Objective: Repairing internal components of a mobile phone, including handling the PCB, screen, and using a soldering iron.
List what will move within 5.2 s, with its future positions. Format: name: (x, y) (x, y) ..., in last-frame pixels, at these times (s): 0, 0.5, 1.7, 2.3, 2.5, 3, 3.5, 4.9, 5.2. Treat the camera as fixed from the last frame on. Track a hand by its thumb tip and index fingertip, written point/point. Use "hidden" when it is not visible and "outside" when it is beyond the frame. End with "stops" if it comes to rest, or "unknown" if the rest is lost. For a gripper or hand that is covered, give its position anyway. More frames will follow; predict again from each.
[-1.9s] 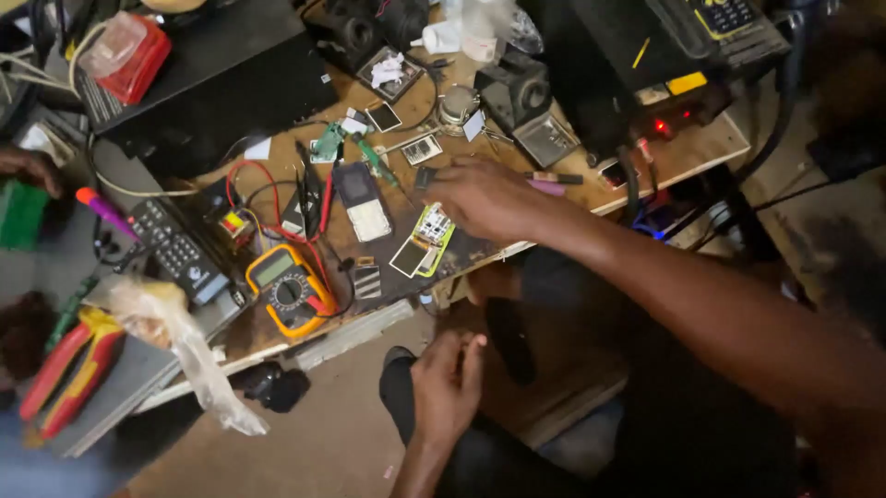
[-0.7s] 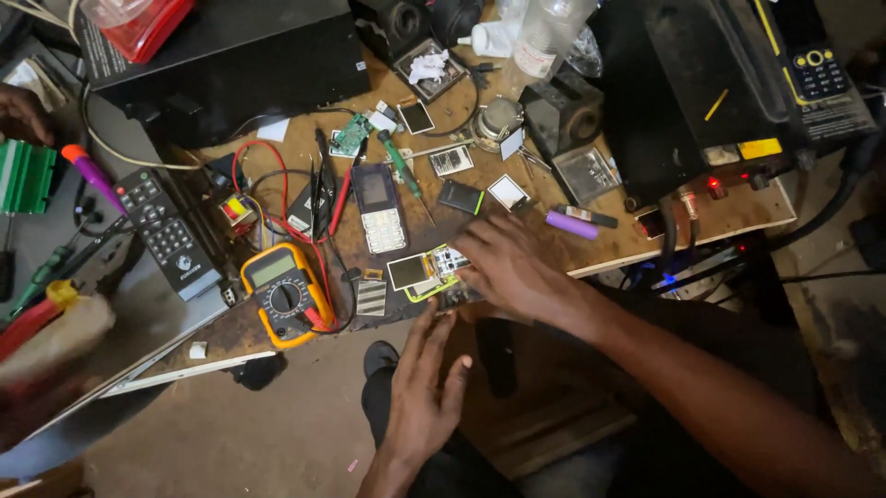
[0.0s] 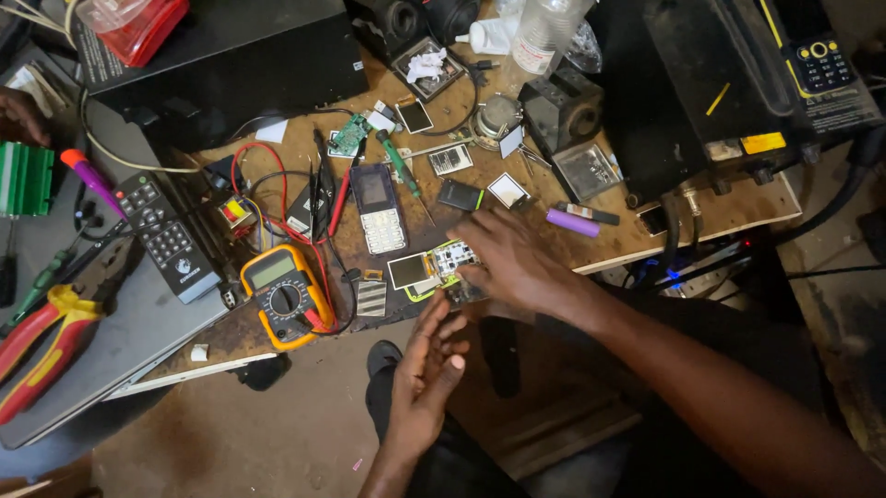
phone circuit board with attached screen: (443, 260) (441, 256) (421, 307) (426, 318) (432, 319) (434, 322) (418, 311) (422, 326) (424, 329)
lime green phone casing: (433, 284) (448, 266) stops
black phone battery with green end: (461, 195) (461, 195) (461, 195) (461, 195) (461, 195) (464, 194) (450, 239) (417, 301) (417, 306)
left hand: (458, 359)/(446, 305) (446, 352)/(430, 297) (421, 338)/(426, 318) (421, 336)/(408, 302) (427, 337)/(420, 297) (424, 339)/(425, 302) (410, 331)/(408, 292) (405, 333)/(421, 297) (406, 333)/(420, 299)
right hand: (462, 268)/(454, 237) (465, 263)/(467, 243) (432, 330)/(435, 321) (463, 256)/(465, 245) (465, 225)/(461, 182) (479, 210)/(458, 176) (461, 248)/(462, 253) (428, 297)/(407, 286) (428, 305)/(406, 293)

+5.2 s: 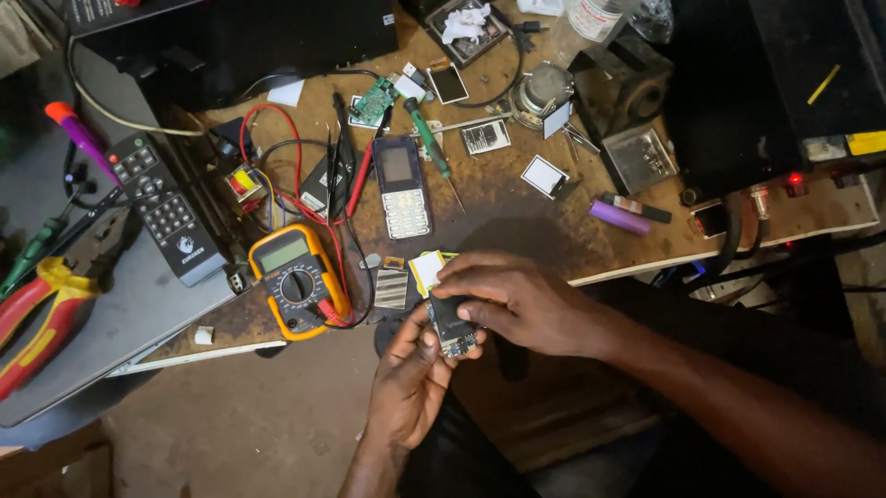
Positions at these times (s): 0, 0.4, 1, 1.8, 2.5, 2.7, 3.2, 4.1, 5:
phone circuit board with attached screen: (451, 332) (452, 336) (455, 338) (456, 338) (449, 331) (451, 328) (448, 320) (446, 273) (450, 241)
lime green phone casing: (451, 256) (451, 256) (451, 256) (451, 256) (451, 256) (451, 256) (451, 256) (425, 271) (445, 260)
black phone battery with green end: (448, 311) (450, 318) (449, 314) (450, 314) (449, 315) (451, 311) (449, 310) (451, 274) (463, 245)
left hand: (431, 335)/(446, 295) (432, 336)/(451, 309) (438, 337)/(454, 311) (441, 338)/(450, 311) (438, 338)/(442, 310) (443, 339)/(438, 310) (445, 333)/(448, 304) (475, 379)/(463, 356) outside/(620, 489)
right hand: (459, 309)/(435, 293) (465, 314)/(437, 308) (466, 324)/(459, 324) (479, 332)/(488, 336) (465, 351)/(481, 341) (465, 349)/(482, 338) (473, 339)/(464, 327) (467, 303)/(468, 275) (469, 268)/(487, 243)

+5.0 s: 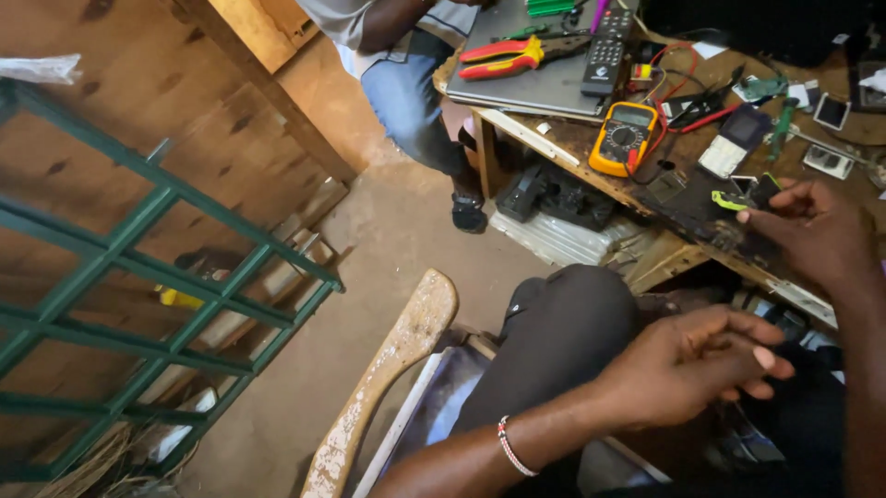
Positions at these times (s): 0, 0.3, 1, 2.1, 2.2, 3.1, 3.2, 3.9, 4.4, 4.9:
phone circuit board with attached screen: (750, 188) (755, 192) hidden outside outside outside (885, 238) (869, 240) (865, 237) (861, 237)
lime green phone casing: (728, 202) (735, 204) hidden outside outside outside outside (876, 278) stops
left hand: (763, 350)/(779, 339) (794, 376)/(808, 366) (818, 160)/(840, 155) outside outside (876, 223)/outside (870, 222)/(885, 210) (856, 224)/(866, 212) stops
right hand: (745, 215)/(773, 212) (753, 212)/(788, 208) (806, 205)/(822, 199) outside outside outside outside outside/(885, 232) outside/(885, 232) (884, 257)/(878, 233)

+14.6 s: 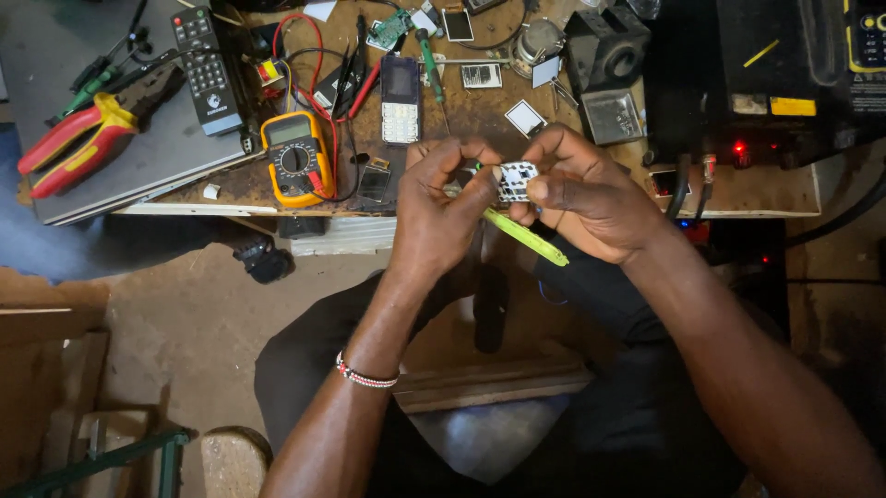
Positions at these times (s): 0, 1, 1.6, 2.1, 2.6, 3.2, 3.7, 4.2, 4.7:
phone circuit board with attached screen: (514, 181) (590, 144) (582, 153) (592, 154) (586, 160) (586, 163) (571, 152) (522, 152) (523, 180)
lime green phone casing: (526, 237) (576, 209) (560, 226) (581, 229) (581, 230) (583, 232) (563, 220) (539, 103) (559, 92)
left hand: (496, 173)/(495, 159) (489, 163)/(497, 134) (482, 158)/(493, 135) (486, 165)/(497, 139) (491, 175)/(503, 160) (490, 180)/(501, 166) (488, 156)/(480, 148) (507, 170)/(528, 169) (509, 180)/(523, 150)
right hand: (529, 191)/(523, 164) (659, 153)/(637, 123) (648, 160)/(623, 134) (669, 159)/(634, 133) (662, 167)/(628, 138) (660, 168)/(628, 141) (622, 170)/(610, 138) (520, 194)/(549, 152) (510, 212)/(541, 157)

